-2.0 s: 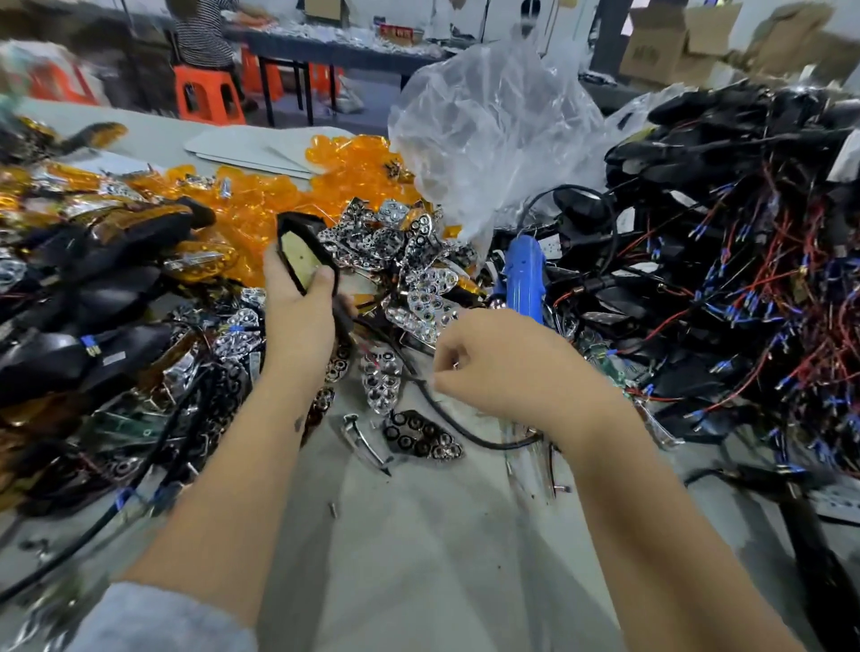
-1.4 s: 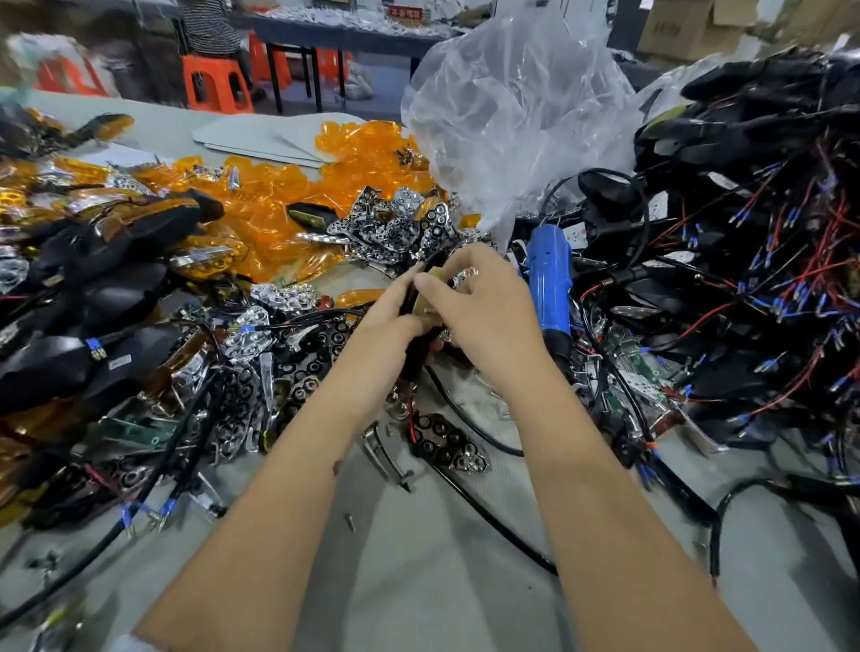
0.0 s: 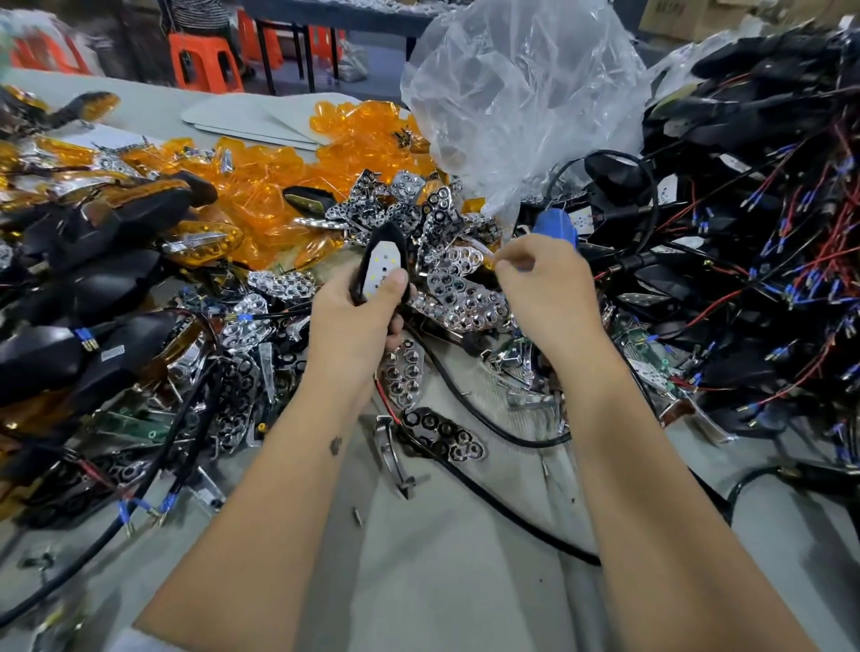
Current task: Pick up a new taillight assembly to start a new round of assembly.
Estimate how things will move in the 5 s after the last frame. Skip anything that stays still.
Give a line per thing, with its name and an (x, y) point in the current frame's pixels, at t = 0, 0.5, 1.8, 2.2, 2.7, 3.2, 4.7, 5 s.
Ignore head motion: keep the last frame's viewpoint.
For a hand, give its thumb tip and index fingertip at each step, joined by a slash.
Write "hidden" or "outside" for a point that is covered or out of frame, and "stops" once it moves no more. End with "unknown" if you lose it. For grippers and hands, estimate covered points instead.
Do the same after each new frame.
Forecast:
black taillight housing with cable: (383, 269) (396, 275) (441, 326) (440, 325) (448, 311) (448, 315) (520, 267) (520, 271)
chrome multi-hole reflector: (457, 269) (456, 281) (461, 278) (462, 289) (455, 303) (459, 310) (535, 257) (533, 262)
left hand: (398, 268)/(397, 264) (395, 264)/(402, 260) (463, 297)/(471, 276) (470, 308)/(471, 281) (492, 337)/(483, 297) (461, 295)/(452, 279) (429, 307)/(438, 323) (433, 307)/(449, 295)
right hand: (505, 261)/(486, 257) (478, 275)/(489, 283) (467, 277)/(494, 245) (465, 285)/(468, 253) (459, 307)/(475, 273) (477, 275)/(460, 279) (553, 259)/(552, 235) (555, 258)/(539, 232)

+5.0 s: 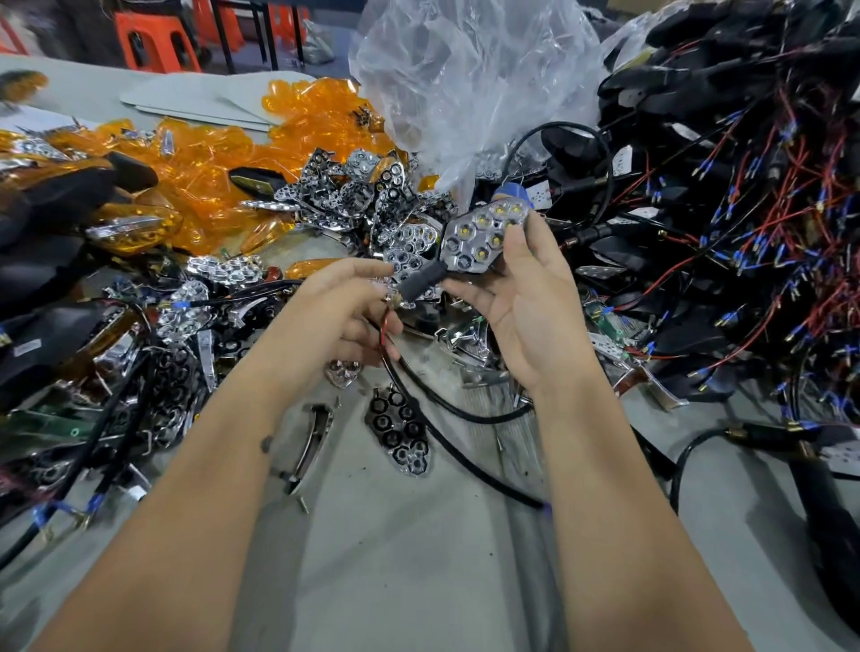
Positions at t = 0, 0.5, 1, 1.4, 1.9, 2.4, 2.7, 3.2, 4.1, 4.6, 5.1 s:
black taillight housing with cable: (470, 245) (377, 279) (295, 295) (308, 297) hidden hidden hidden hidden hidden hidden hidden
chrome multi-hole reflector: (482, 235) (378, 258) (280, 267) (296, 270) (301, 290) stops
amber lens cover: (309, 269) (309, 269) (312, 255) (327, 230) (393, 287) (410, 287) (426, 301) (431, 287) (429, 294) (436, 311) (458, 285)
chrome trim strip: hidden hidden hidden hidden hidden hidden (606, 284) (521, 263) (483, 258) (459, 266) (517, 273)
left hand: (382, 285)/(399, 273) (380, 252)/(401, 253) (274, 250)/(285, 262) (302, 262)/(292, 231) (387, 227)/(394, 241) (418, 283)/(417, 249) (420, 279)/(425, 268) (424, 276)/(416, 257) (418, 299)/(401, 245) (424, 283)/(414, 246) (457, 302)/(449, 273)
right hand: (505, 230)/(489, 204) (393, 240)/(372, 229) (322, 260)/(298, 244) (337, 248)/(332, 248) (408, 302)/(382, 286) (613, 325)/(624, 334) (609, 293)/(612, 285) (514, 274)/(530, 243) (470, 271)/(491, 243) (458, 276)/(459, 266) (491, 257)/(488, 258)

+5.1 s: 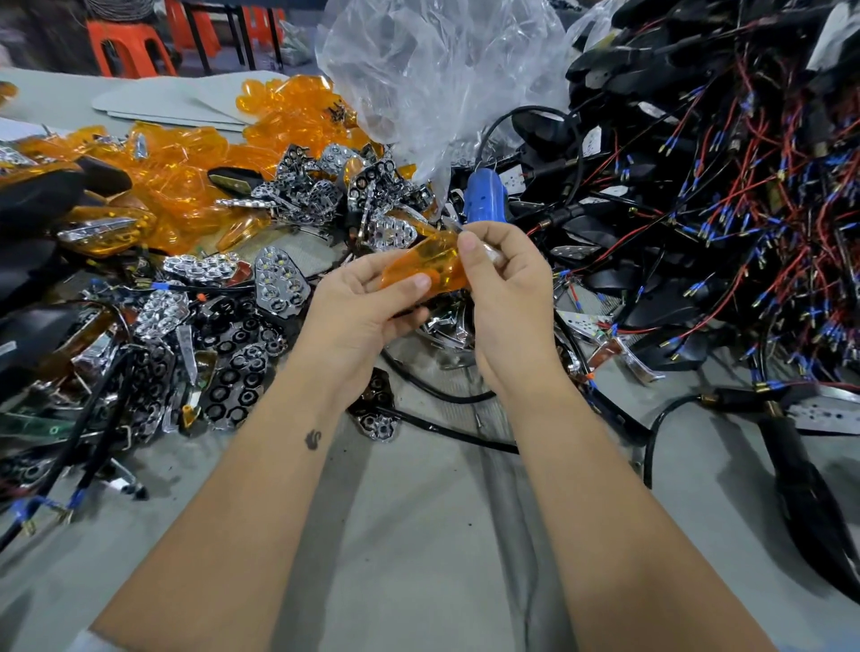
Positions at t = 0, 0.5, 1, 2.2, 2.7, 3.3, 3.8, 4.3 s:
amber lens cover: (427, 266) (399, 260) (399, 257) (401, 252) (397, 262) (380, 252) (376, 235) (377, 249)
chrome trim strip: (486, 253) (414, 249) (411, 251) (415, 251) (408, 250) (396, 257) (394, 242) (379, 249)
left hand: (429, 284)/(421, 257) (377, 246)/(394, 247) (374, 242)/(401, 247) (378, 242)/(402, 242) (385, 243)/(405, 244) (382, 245)/(384, 243) (358, 226)/(365, 220) (389, 249)/(373, 240)
right hand: (460, 239)/(456, 238) (427, 249)/(420, 248) (423, 259)/(412, 249) (422, 259)/(418, 257) (416, 254)/(414, 264) (395, 268)/(392, 255) (403, 258)/(416, 235) (403, 261)/(401, 262)

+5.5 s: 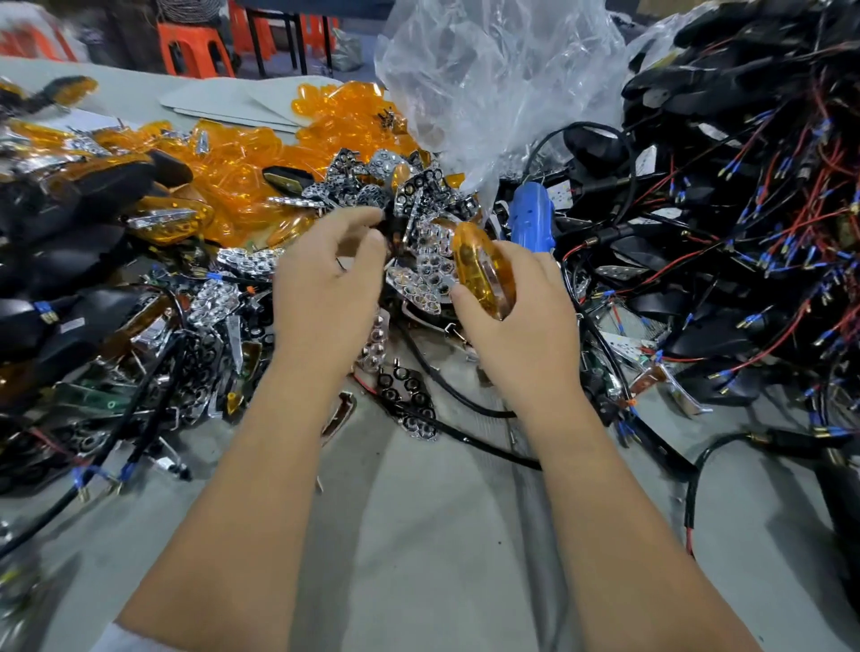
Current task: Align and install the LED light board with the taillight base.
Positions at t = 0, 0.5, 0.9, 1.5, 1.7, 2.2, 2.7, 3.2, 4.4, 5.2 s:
black taillight housing with cable: hidden (339, 299) (369, 258) (389, 266) (400, 276) (407, 277) (416, 283) (417, 283) (434, 268) (444, 279)
chrome multi-hole reflector: hidden (335, 276) (368, 238) (388, 251) (404, 253) hidden hidden hidden hidden hidden
amber lens cover: (482, 270) (471, 276) (469, 269) (455, 242) (441, 240) (429, 251) (432, 256) (441, 280) (450, 259) hidden
chrome trim strip: (489, 273) (477, 278) (482, 272) (470, 248) (456, 246) (441, 252) hidden hidden hidden hidden
left hand: (370, 231)/(385, 207) (342, 266)/(318, 261) (369, 230)/(372, 223) (362, 231)/(408, 230) (392, 242)/(426, 244) (415, 248)/(429, 238) (426, 257)/(444, 248) (431, 265)/(446, 257) (419, 245)/(431, 221) (393, 228)/(427, 282)
right hand: (454, 282)/(478, 244) (444, 289)/(466, 247) (445, 282)/(460, 256) (434, 257)/(446, 231) (419, 251)/(442, 219) (420, 272)/(430, 232) (430, 275)/(426, 226) (396, 318)/(409, 244) (406, 275)/(413, 226) (424, 253)/(440, 318)

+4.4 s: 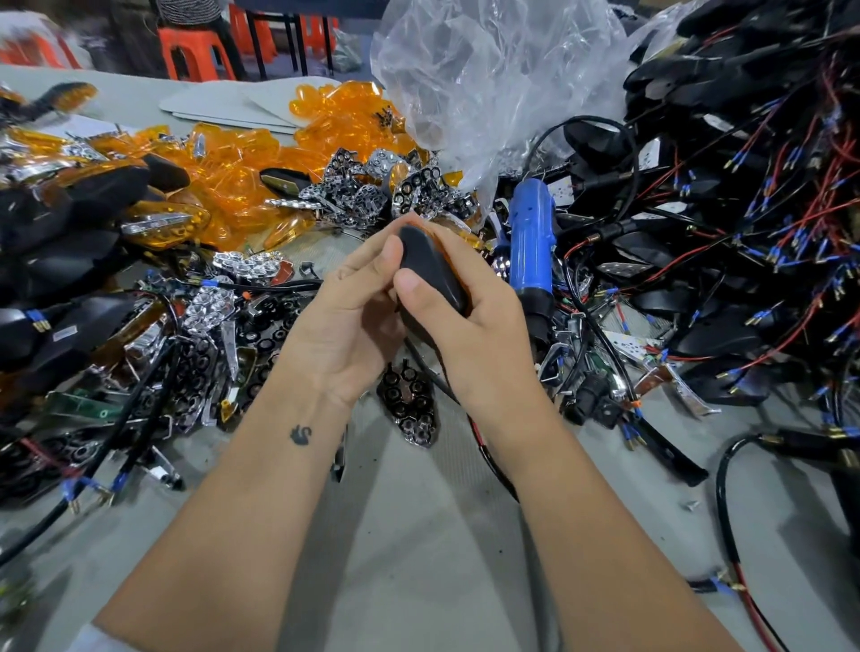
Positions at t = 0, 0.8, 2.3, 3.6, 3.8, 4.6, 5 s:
black taillight housing with cable: (430, 269) (441, 281) (408, 284) (432, 270) (368, 274) (353, 269) (382, 262)
amber lens cover: (446, 259) hidden (388, 286) (407, 267) (347, 277) (328, 282) (356, 275)
chrome trim strip: hidden hidden (372, 294) (388, 277) (338, 292) (345, 295) (349, 296)
left hand: (412, 246)/(426, 221) (388, 229)/(423, 284) (360, 208)/(403, 238) (386, 221)/(437, 239) (341, 217)/(364, 224) (320, 206)/(350, 220) (363, 216)/(382, 218)
right hand: (402, 277)/(409, 226) (418, 254)/(438, 321) (364, 307)/(408, 323) (397, 269)/(418, 280) (480, 236)/(454, 275) (396, 307)/(379, 305) (368, 298)/(405, 298)

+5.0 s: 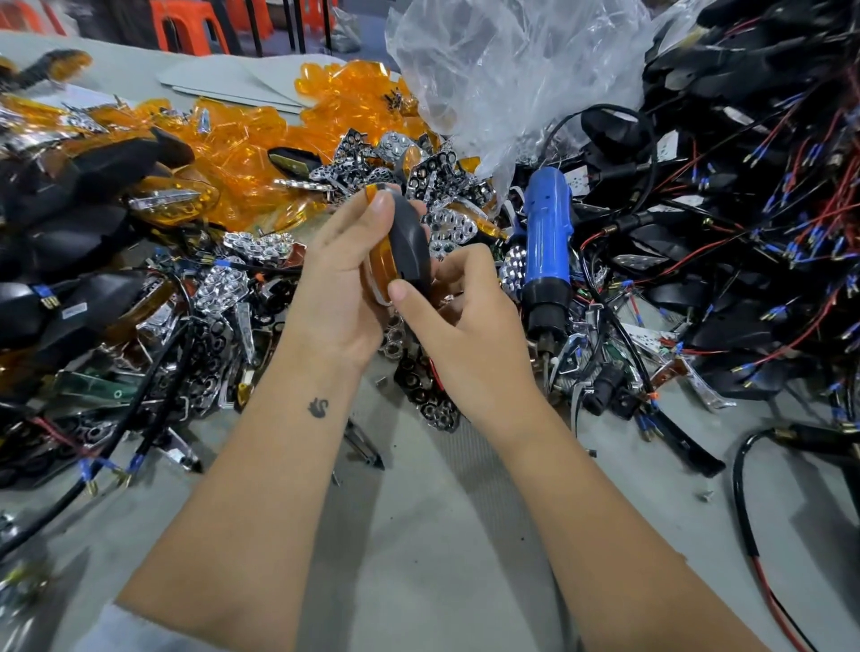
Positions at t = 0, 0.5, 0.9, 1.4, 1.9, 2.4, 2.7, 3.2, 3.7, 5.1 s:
black taillight housing with cable: (407, 246) (446, 243) (463, 248) (468, 244) (474, 252) (435, 273) (424, 271) (451, 258) (368, 243) (355, 268)
amber lens cover: (380, 258) (430, 246) (441, 262) (452, 254) (464, 269) (417, 279) (410, 277) (429, 264) (346, 264) (337, 291)
left hand: (390, 198)/(406, 201) (403, 211)/(467, 221) (409, 205)/(460, 216) (420, 201)/(463, 200) (444, 217)/(473, 220) (394, 189)/(437, 252) (397, 195)/(415, 250) (403, 219)/(451, 240) (341, 198)/(372, 201) (345, 198)/(365, 228)
right hand: (394, 282)/(429, 284) (418, 250)/(441, 226) (432, 238)/(439, 210) (439, 236)/(459, 223) (432, 253)/(466, 225) (391, 256)/(408, 264) (394, 251)/(408, 282) (419, 240)/(432, 241) (441, 274)/(443, 234) (454, 362)/(436, 339)

